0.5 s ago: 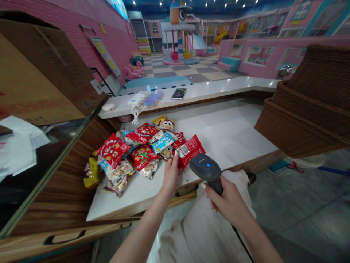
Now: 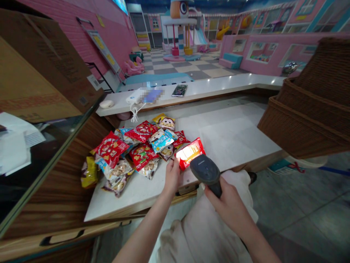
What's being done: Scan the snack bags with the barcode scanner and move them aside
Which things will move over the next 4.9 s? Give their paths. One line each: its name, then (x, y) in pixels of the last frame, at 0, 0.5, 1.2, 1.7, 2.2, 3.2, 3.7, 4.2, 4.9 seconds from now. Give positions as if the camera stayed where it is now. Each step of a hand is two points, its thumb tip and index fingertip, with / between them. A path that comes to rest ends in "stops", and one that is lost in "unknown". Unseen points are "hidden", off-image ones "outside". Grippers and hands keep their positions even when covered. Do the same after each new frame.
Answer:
black barcode scanner: (207, 173) (220, 174) (233, 176) (226, 180) (222, 182) (225, 183) (242, 187) (234, 188) (232, 188)
small red snack bag: (190, 153) (193, 149) (242, 130) stops
blue and white snack bag: (163, 142) (163, 142) (163, 142) (168, 137) (187, 153) (194, 153) (227, 135) (231, 135) (231, 135)
left hand: (178, 155)/(183, 158) (182, 150)/(186, 152) (213, 149)/(216, 136) (163, 145)/(163, 133) (180, 153)/(178, 152) (185, 153)/(184, 152) (232, 145)/(231, 134) (199, 148)/(201, 135) (186, 141)/(187, 134)
right hand: (207, 187)/(204, 183) (215, 188)/(216, 187) (223, 189)/(228, 197) (218, 193)/(221, 201) (215, 195)/(216, 195) (220, 196)/(222, 199) (233, 201)/(237, 210) (226, 200)/(229, 207) (224, 202)/(226, 207)

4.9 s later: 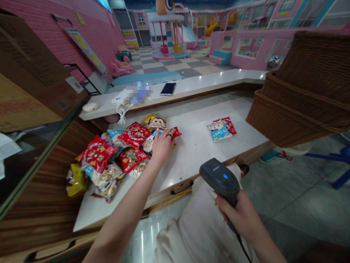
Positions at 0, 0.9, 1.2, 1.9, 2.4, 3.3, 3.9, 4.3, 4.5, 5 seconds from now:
black barcode scanner: (221, 182) (214, 176) (212, 176) (207, 175) (208, 175) (230, 177) (221, 180) (221, 179) (219, 179) (206, 180)
small red snack bag: (173, 134) (189, 153) (190, 154) (189, 153) (189, 153) (220, 126) (220, 130) stops
yellow cartoon snack bag: (160, 152) (160, 152) (160, 152) (160, 152) (160, 152) (160, 152) (170, 152) (173, 143) (178, 148) (185, 152)
left hand: (176, 139)/(178, 132) (185, 152)/(181, 147) (186, 151)/(184, 150) (180, 149)/(181, 149) (181, 150)/(181, 149) (229, 138)/(222, 123) (176, 161)/(175, 148) (175, 148)/(175, 141) (166, 140)/(172, 138) (171, 145)/(179, 143)
right hand: (214, 196)/(217, 201) (209, 189)/(211, 191) (208, 188)/(209, 190) (204, 187)/(202, 184) (205, 188)/(203, 186) (223, 189)/(225, 193) (214, 194)/(217, 197) (214, 193)/(216, 196) (213, 192)/(215, 196) (205, 194)/(203, 192)

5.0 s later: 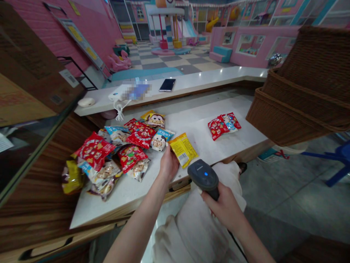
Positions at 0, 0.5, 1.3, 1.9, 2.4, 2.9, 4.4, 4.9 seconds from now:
black barcode scanner: (205, 178) (206, 179) (223, 182) (212, 189) (208, 194) (204, 182) (200, 173) (213, 176)
yellow cartoon snack bag: (184, 150) (184, 150) (220, 133) (216, 136) stops
blue and white snack bag: (162, 140) (162, 140) (162, 140) (161, 143) (172, 149) (172, 144) (177, 143) (205, 128)
left hand: (170, 142)/(178, 140) (170, 143)/(178, 140) (215, 134)/(219, 127) (173, 148)/(165, 136) (180, 147)/(179, 138) (168, 138)/(172, 138) (173, 140)/(178, 140) (212, 134)/(206, 123)
right hand: (204, 192)/(201, 190) (203, 192)/(201, 190) (218, 196)/(218, 193) (206, 206)/(209, 207) (202, 211)/(205, 213) (197, 195)/(201, 199) (197, 184)/(197, 186) (207, 188)/(209, 190)

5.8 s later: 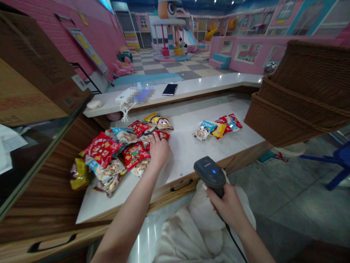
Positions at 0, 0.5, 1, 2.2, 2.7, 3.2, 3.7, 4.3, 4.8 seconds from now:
black barcode scanner: (212, 176) (211, 175) (208, 169) (213, 171) (215, 171) (214, 172) (215, 173) (209, 173) (206, 170)
red snack bag: (159, 137) (178, 145) (180, 145) (183, 133) (204, 125) (202, 128) stops
yellow cartoon snack bag: (164, 123) (164, 123) (164, 123) (164, 123) (164, 123) (169, 123) (179, 131) (184, 147) (184, 148)
left hand: (167, 144)/(162, 134) (170, 146)/(174, 142) (177, 146)/(179, 142) (185, 138)/(182, 129) (218, 133)/(204, 122) (176, 128)/(168, 118) (183, 136)/(181, 129) (182, 145)/(182, 143) (179, 142)/(185, 140)
right hand: (206, 187)/(208, 191) (206, 187)/(207, 188) (202, 179)/(205, 182) (207, 183)/(209, 185) (208, 183)/(211, 186) (207, 183)/(211, 187) (208, 185)/(212, 189) (203, 185)/(206, 188) (201, 182)/(202, 185)

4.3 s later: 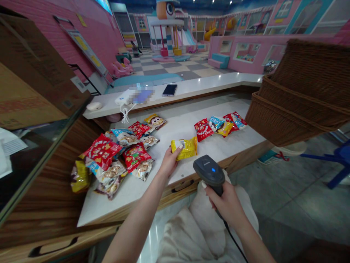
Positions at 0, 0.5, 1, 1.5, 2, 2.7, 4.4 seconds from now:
yellow cartoon snack bag: (185, 148) (185, 149) (186, 149) (185, 149) (186, 149) (184, 146) (198, 133)
red snack bag with green print: (137, 156) (137, 156) (137, 156) (137, 156) (137, 156) (137, 156) (170, 149)
left hand: (183, 145)/(183, 143) (180, 143)/(185, 141) (180, 143)/(185, 141) (178, 143)/(185, 142) (177, 143)/(185, 141) (175, 140)/(182, 138) (159, 148)/(165, 146)
right hand: (205, 186)/(208, 189) (202, 183)/(204, 185) (203, 184)/(204, 186) (203, 183)/(203, 186) (203, 183)/(205, 186) (206, 184)/(209, 187) (203, 194)/(207, 199)

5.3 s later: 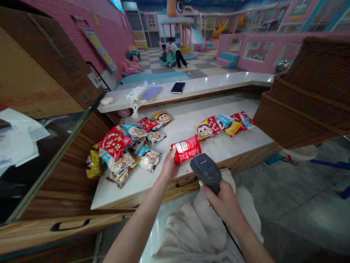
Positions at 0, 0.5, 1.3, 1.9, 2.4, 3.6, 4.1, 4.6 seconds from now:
black barcode scanner: (208, 172) (218, 174) (220, 173) (213, 177) (213, 177) (205, 174) (220, 175) (220, 175)
red snack bag with green print: (186, 149) (187, 135) (205, 127) stops
blue and white snack bag: (148, 158) (148, 158) (148, 158) (148, 154) (179, 152) (182, 153) (201, 136) (207, 131)
left hand: (176, 145)/(182, 145) (181, 136)/(182, 131) (207, 145)/(206, 128) (160, 158)/(151, 148) (171, 147)/(172, 144) (175, 148)/(177, 146) (210, 145)/(205, 131) (210, 138)/(209, 124)
right hand: (203, 184)/(202, 186) (210, 185)/(212, 189) (212, 184)/(216, 189) (206, 190)/(211, 196) (206, 190)/(209, 193) (201, 187)/(201, 188) (213, 187)/(216, 191) (212, 187)/(216, 193)

